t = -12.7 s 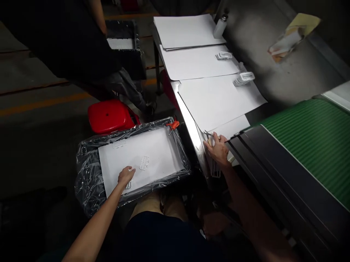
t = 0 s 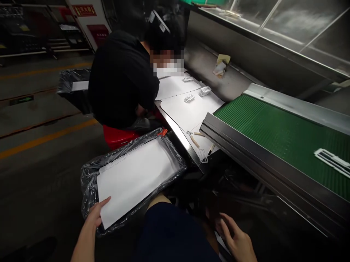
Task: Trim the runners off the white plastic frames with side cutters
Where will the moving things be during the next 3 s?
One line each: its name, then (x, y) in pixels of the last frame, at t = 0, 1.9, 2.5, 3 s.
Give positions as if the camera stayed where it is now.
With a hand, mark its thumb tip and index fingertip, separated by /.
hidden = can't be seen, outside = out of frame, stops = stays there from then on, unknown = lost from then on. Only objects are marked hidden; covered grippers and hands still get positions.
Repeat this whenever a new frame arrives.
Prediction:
white paper sheet: (134, 178) (136, 252) (98, 245) outside
left hand: (111, 198)/(109, 198) (87, 231)/(101, 213) (95, 225)/(104, 215) outside
right hand: (222, 222)/(220, 214) outside outside outside

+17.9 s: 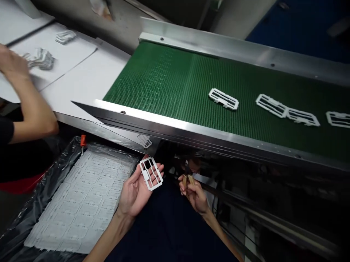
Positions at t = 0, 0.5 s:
side cutters with tan handles: (187, 180) (195, 175)
white plastic frame: (151, 173) (166, 177)
left hand: (142, 166)/(148, 156) (160, 166)/(168, 159)

